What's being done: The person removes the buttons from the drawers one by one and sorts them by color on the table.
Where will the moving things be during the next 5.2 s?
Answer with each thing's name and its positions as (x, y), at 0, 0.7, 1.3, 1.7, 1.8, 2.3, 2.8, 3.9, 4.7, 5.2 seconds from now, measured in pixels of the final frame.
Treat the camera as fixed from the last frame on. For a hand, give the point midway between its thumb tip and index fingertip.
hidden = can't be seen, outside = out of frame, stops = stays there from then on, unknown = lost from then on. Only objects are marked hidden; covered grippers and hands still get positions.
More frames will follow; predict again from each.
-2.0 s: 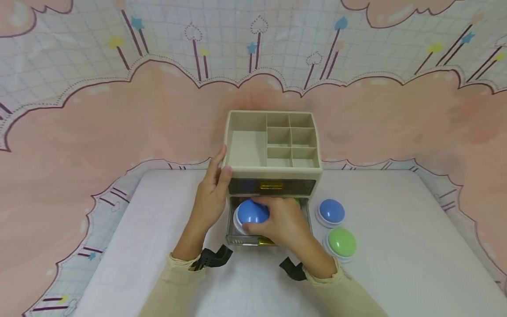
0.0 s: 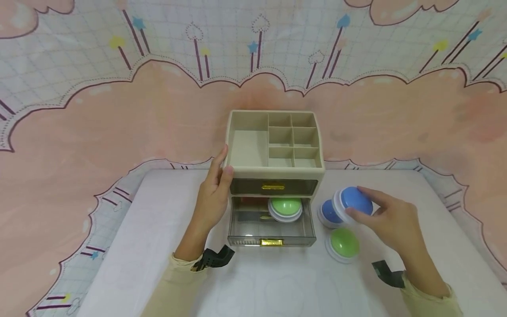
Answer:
blue button: (353, 204) (364, 206) (364, 211) stops
green button: (285, 209) (285, 209) (285, 209) (285, 209) (285, 209) (285, 209) (285, 209) (284, 209) (280, 219) (280, 220)
right hand: (348, 199) (357, 198) (355, 206) (355, 208) (355, 209) (353, 207) (333, 202) (275, 212) (273, 219) (271, 219)

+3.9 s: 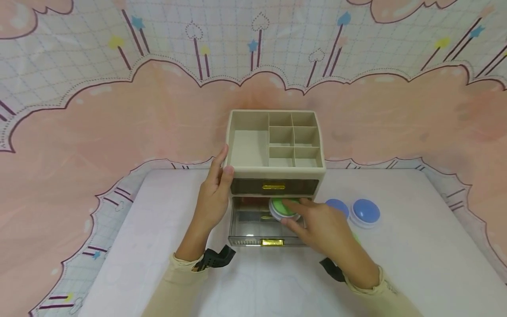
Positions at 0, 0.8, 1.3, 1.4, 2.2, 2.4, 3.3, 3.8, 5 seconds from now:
green button: (284, 209) (281, 218) (281, 218) (282, 218) (291, 216) (300, 216) (374, 218) (385, 230) hidden
right hand: (276, 212) (274, 219) (272, 219) (272, 219) (284, 215) (294, 214) (368, 216) (382, 226) unknown

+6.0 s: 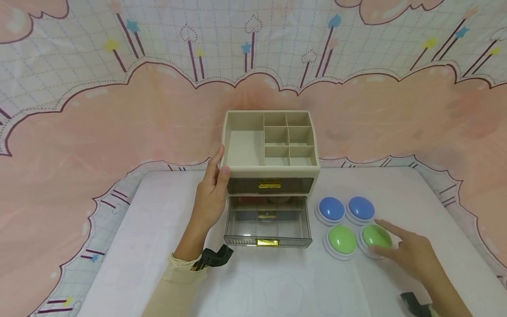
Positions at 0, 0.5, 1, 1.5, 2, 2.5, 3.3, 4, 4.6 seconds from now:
clear drawer with gold handle: (268, 224) (268, 224) (267, 223) (267, 217) (268, 210) (268, 210) (268, 209) (268, 202) (268, 202)
right hand: (366, 233) (318, 233) (296, 234) (294, 220) (294, 207) (269, 221) (265, 212) (270, 211) (261, 219)

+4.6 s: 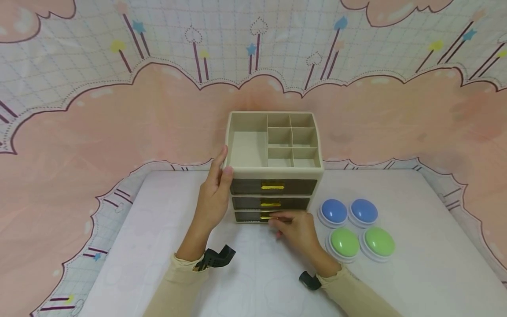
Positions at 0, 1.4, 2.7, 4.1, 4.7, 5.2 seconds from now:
pink button: hidden (255, 234) (254, 234) (323, 240) (355, 267) (359, 279)
clear drawer with gold handle: (269, 217) (272, 238) stops
right hand: (264, 220) (270, 260) (246, 234) (316, 238) (346, 265) (349, 278)

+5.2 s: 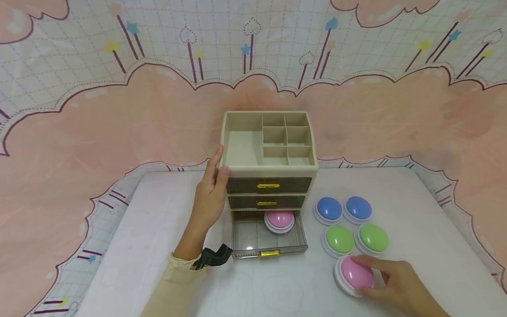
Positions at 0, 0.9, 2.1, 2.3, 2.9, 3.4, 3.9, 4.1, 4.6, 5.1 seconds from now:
pink button: (279, 220) (279, 220) (276, 221) (277, 221) (274, 230) (273, 230) (274, 230) (275, 229) (279, 228) (296, 231)
right hand: (345, 274) (344, 277) (269, 226) (268, 224) (268, 230) (262, 231) (262, 230) (263, 231) (268, 227) (286, 229)

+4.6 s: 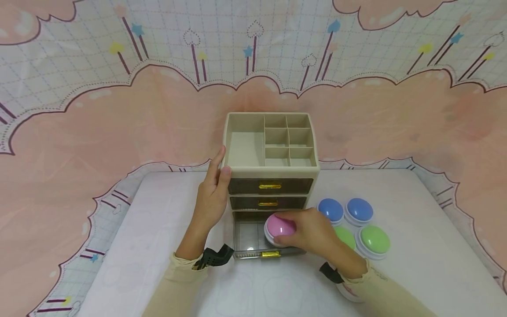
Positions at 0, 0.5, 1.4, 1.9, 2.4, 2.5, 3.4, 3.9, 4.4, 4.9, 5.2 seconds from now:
pink button: (280, 229) (297, 231) (370, 247) (392, 269) (392, 277) stops
clear drawer with gold handle: (270, 236) (270, 236) (270, 236) (270, 236) (270, 236) (270, 236) (270, 236) (270, 236) (270, 237) (266, 227) (267, 224)
right hand: (269, 228) (287, 230) (359, 246) (384, 267) (380, 276) (381, 277) (362, 257) (297, 244) (291, 246) (287, 233) (286, 225)

